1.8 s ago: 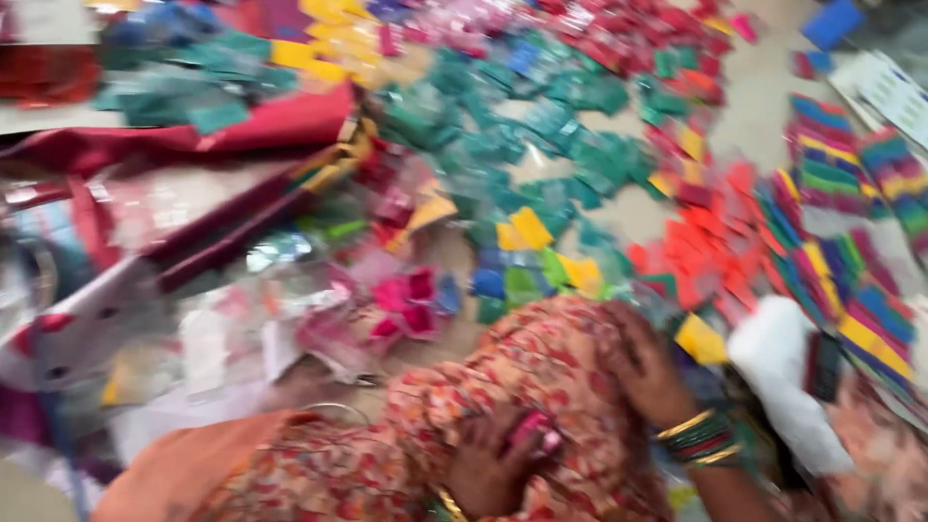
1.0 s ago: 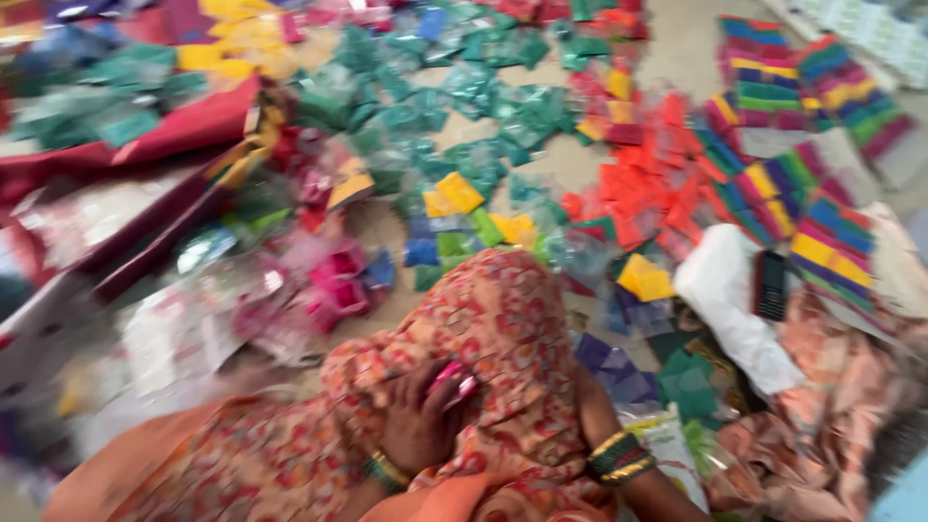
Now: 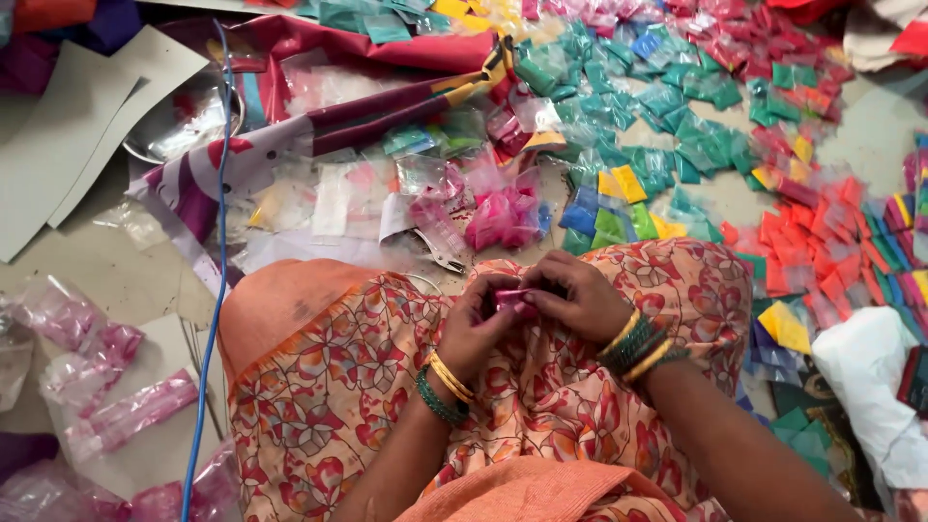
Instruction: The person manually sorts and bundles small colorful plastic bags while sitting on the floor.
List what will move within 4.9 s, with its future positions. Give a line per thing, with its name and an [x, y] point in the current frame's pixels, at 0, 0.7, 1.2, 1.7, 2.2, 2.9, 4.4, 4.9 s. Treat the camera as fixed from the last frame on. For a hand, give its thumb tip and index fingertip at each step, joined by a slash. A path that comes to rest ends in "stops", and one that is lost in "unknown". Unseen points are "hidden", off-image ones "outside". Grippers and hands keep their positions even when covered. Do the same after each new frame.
small pink plastic packet: [512, 300] [502, 291] [504, 292] [491, 291] [503, 270] [503, 276] stops
left hand: [519, 311]/[517, 283] [499, 299]/[501, 279] [497, 295]/[506, 276] [490, 290]/[499, 272] [495, 273]/[493, 256] [499, 273]/[502, 258] [498, 261]/[498, 258] [494, 266]/[493, 255]
right hand: [533, 298]/[527, 285] [531, 290]/[518, 277] [508, 300]/[513, 286] [502, 301]/[505, 290] [522, 268]/[517, 263] [514, 274]/[514, 264] [517, 264]/[512, 254] [511, 267]/[509, 260]

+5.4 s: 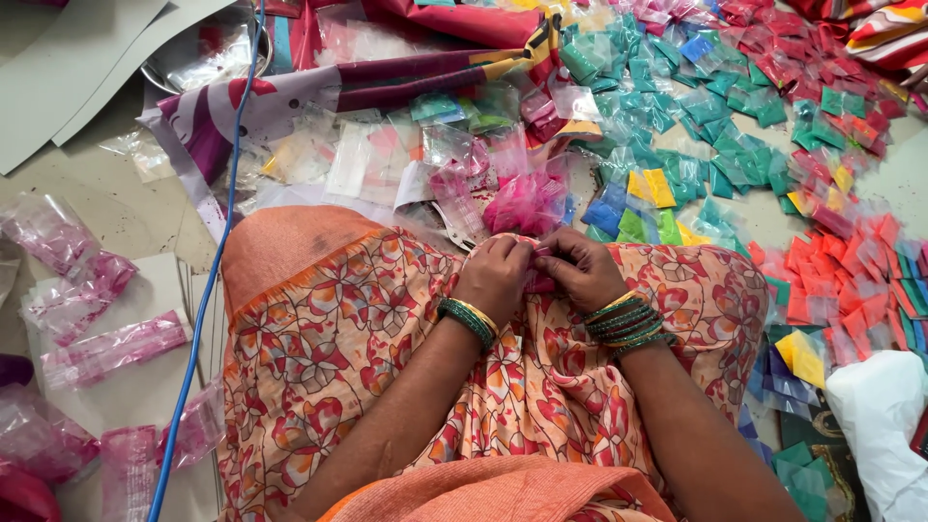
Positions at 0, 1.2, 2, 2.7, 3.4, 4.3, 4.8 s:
left hand: [522, 264]/[529, 244] [526, 259]/[533, 254] [532, 273]/[532, 261] [530, 266]/[531, 257] [538, 274]/[537, 263] [526, 275]/[529, 263] [524, 259]/[525, 245]
right hand: [541, 261]/[537, 251] [543, 260]/[536, 256] [547, 261]/[542, 255] [541, 266]/[545, 254] [550, 268]/[553, 259] [547, 273]/[543, 270] [530, 275]/[542, 242]

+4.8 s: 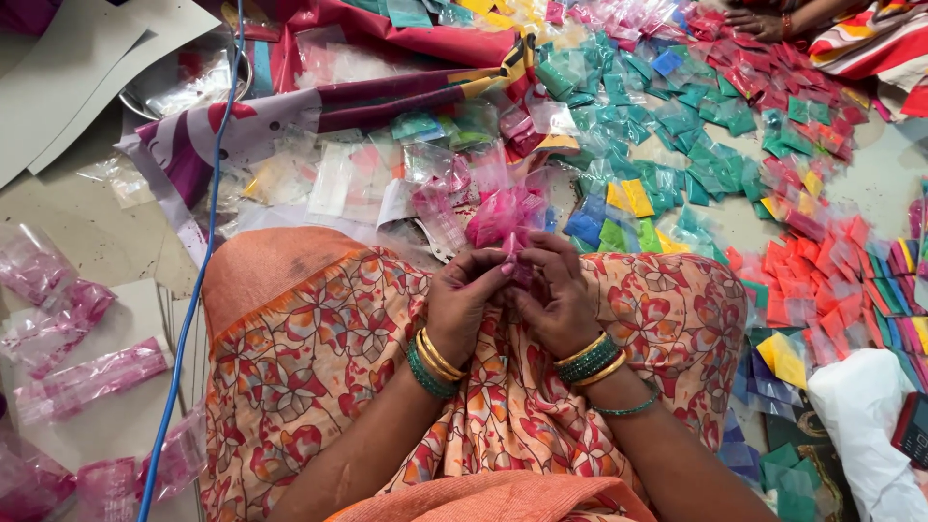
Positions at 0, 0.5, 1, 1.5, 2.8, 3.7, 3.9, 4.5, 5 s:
small pink plastic packet: [512, 265] [525, 281] [523, 287] [523, 293] [516, 305] [521, 299] [526, 303] [523, 309] [519, 308]
left hand: [506, 269]/[508, 256] [519, 277]/[512, 260] [515, 271]/[519, 265] [517, 279]/[518, 277] [513, 285]/[517, 278] [515, 290]/[516, 279] [517, 292]/[519, 278] [515, 298]/[513, 291] [511, 296]/[515, 292]
right hand: [513, 285]/[522, 252] [539, 270]/[529, 261] [539, 272]/[539, 259] [542, 274]/[540, 272] [533, 290]/[535, 278] [531, 285]/[531, 272] [536, 287]/[534, 273] [551, 273]/[551, 268] [542, 285]/[541, 276]

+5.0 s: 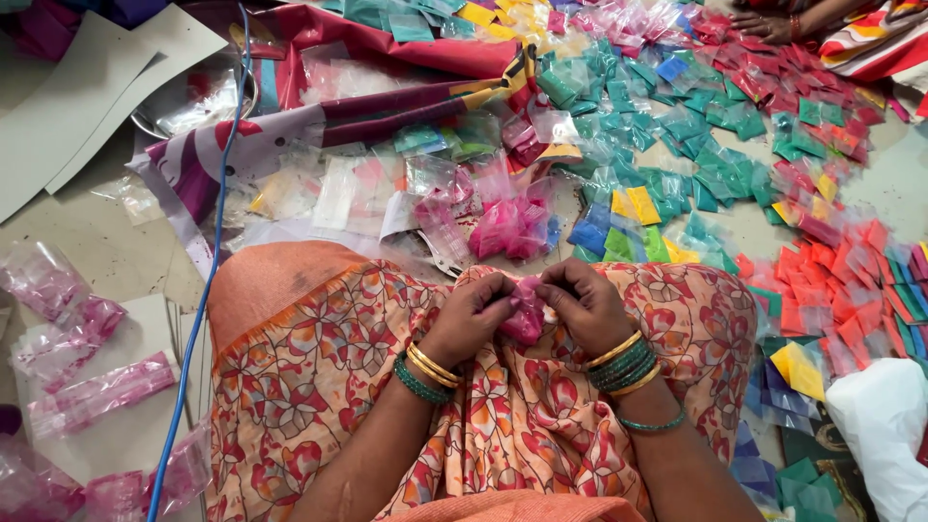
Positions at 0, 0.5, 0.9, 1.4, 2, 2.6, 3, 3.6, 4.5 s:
small pink plastic packet: [522, 315] [522, 316] [523, 314] [518, 315] [515, 317] [507, 304] [504, 305] [511, 309] [511, 312]
left hand: [514, 303]/[518, 299] [511, 301]/[516, 299] [529, 302]/[532, 293] [523, 301]/[524, 287] [523, 303]/[521, 295] [505, 284]/[506, 276] [503, 281]/[507, 270] [514, 286]/[519, 280] [517, 288]/[518, 272]
right hand: [545, 292]/[543, 282] [553, 289]/[547, 283] [548, 293]/[543, 286] [544, 308]/[536, 298] [537, 304]/[538, 291] [598, 261]/[596, 258] [567, 279]/[561, 273] [541, 293]/[531, 282] [535, 290]/[534, 286]

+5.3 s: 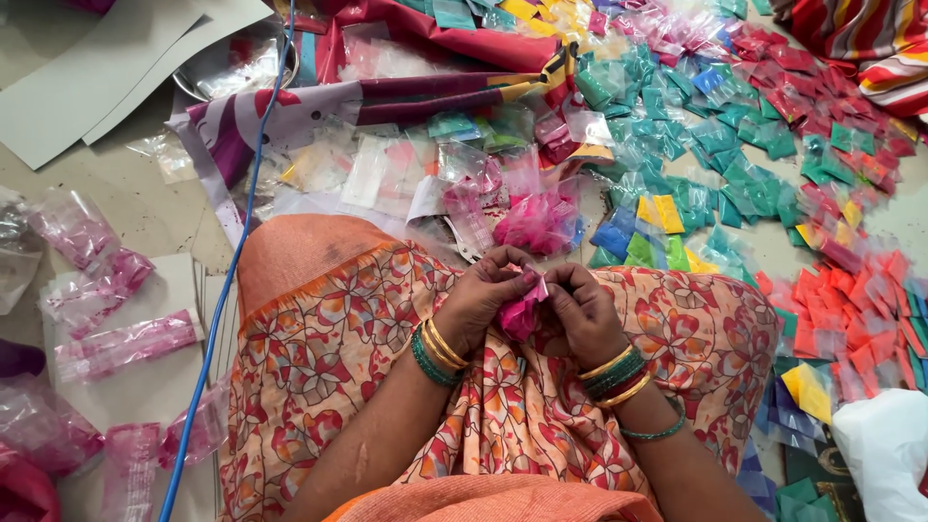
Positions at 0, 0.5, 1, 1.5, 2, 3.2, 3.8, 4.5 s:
small pink plastic packet: [522, 307] [516, 310] [525, 310] [537, 315] [542, 314] [524, 326] [521, 328] [531, 312]
left hand: [530, 275]/[528, 265] [524, 276]/[523, 267] [529, 296]/[532, 284] [533, 307]/[543, 292] [535, 313]/[545, 299] [541, 302]/[540, 299] [527, 313]/[530, 311] [533, 319]/[542, 283]
right hand: [552, 289]/[545, 281] [542, 292]/[546, 280] [553, 296]/[553, 288] [558, 300]/[559, 297] [559, 301]/[564, 299] [550, 308]/[552, 294] [546, 315]/[548, 301] [346, 381]/[313, 369]

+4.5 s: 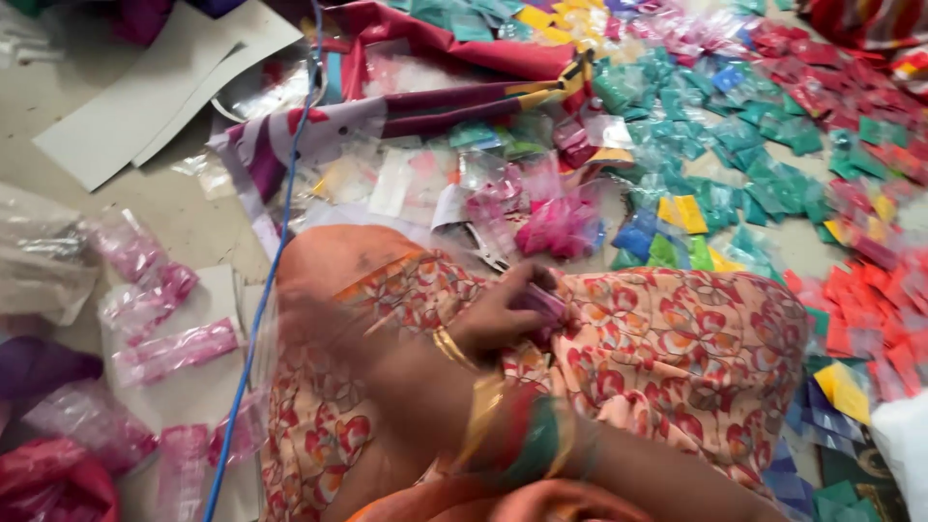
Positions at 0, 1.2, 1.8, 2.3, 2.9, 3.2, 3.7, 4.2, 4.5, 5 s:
small pink plastic packet: [544, 312] [544, 226] [527, 260] [524, 261] [528, 253] [521, 252] [530, 247] [533, 251] [533, 248] [524, 238]
left hand: [546, 318]/[554, 282] [530, 235]/[517, 230] [523, 248]/[521, 256] [516, 251]/[518, 251] [534, 258]/[533, 259] [534, 253]/[533, 256] [533, 250]/[531, 258] [517, 244]/[504, 234] [519, 237]/[508, 227] [482, 188]/[489, 199]
right hand: [364, 376]/[333, 364] [552, 239]/[545, 232] [544, 276]/[537, 244] [553, 271]/[534, 260] [528, 286]/[517, 269] [534, 272]/[525, 262] [532, 263]/[520, 262] [553, 241]/[559, 235] [558, 267]/[545, 259] [600, 144]/[587, 139]

